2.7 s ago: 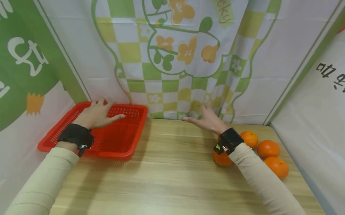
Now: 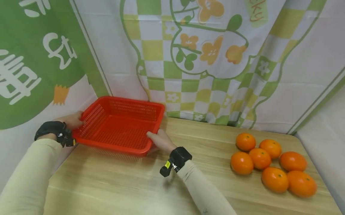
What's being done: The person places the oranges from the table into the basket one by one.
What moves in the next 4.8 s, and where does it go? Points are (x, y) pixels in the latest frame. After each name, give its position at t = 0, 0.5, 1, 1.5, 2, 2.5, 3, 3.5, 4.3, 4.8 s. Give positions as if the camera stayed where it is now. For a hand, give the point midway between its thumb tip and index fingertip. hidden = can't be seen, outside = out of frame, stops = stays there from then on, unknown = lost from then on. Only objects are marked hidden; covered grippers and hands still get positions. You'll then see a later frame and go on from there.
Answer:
red plastic basket: (120, 125) (120, 126) (123, 127) (130, 127) (139, 128) (145, 129) (149, 131) (152, 132) (159, 133) (163, 133)
right hand: (142, 133) (143, 133) (146, 134) (154, 136) (164, 138) (172, 138) (177, 139) (181, 139) (188, 140) (192, 141)

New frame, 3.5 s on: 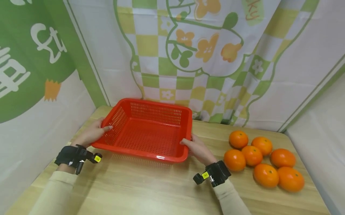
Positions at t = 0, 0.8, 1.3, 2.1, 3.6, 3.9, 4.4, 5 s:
red plastic basket: (147, 130) (153, 130) (158, 131) (169, 132) (182, 134) stops
left hand: (109, 123) (116, 123) (120, 123) (130, 126) (144, 127) stops
right hand: (176, 137) (182, 138) (187, 139) (199, 139) (216, 139) (217, 139) (217, 135) (230, 129)

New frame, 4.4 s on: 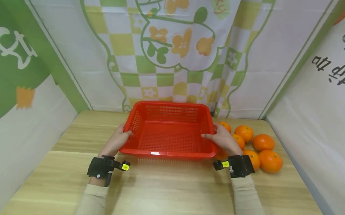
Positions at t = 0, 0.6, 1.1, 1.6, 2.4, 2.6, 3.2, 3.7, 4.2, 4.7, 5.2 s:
right hand: (200, 129) (211, 121) (244, 127) (263, 143) (261, 153) (260, 154) (257, 155) (253, 157) (250, 160) (250, 161) (251, 162)

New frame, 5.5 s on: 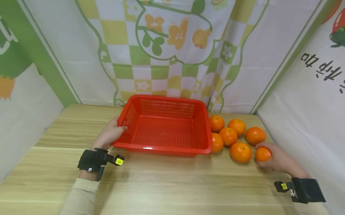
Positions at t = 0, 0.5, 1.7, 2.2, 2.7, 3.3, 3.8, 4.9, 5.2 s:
orange: (264, 155) (273, 152) (253, 133) (243, 128) (233, 122) (219, 116) (207, 110) (181, 108) (178, 108)
right hand: (248, 156) (257, 152) (237, 134) (228, 128) (219, 123) (206, 118) (195, 112) (171, 112) (168, 113)

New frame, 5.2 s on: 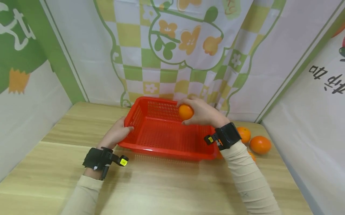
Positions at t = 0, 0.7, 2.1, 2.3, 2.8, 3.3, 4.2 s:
orange: (186, 112) (176, 111) (156, 115) (155, 116) (156, 119) (151, 120) (147, 120)
right hand: (175, 116) (166, 116) (149, 120) (148, 121) (148, 123) (143, 123) (139, 122)

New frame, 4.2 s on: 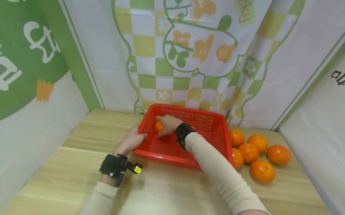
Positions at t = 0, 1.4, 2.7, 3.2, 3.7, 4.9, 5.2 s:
right hand: (152, 128) (150, 126) (153, 120) (155, 122) (155, 122) (166, 122) (170, 122)

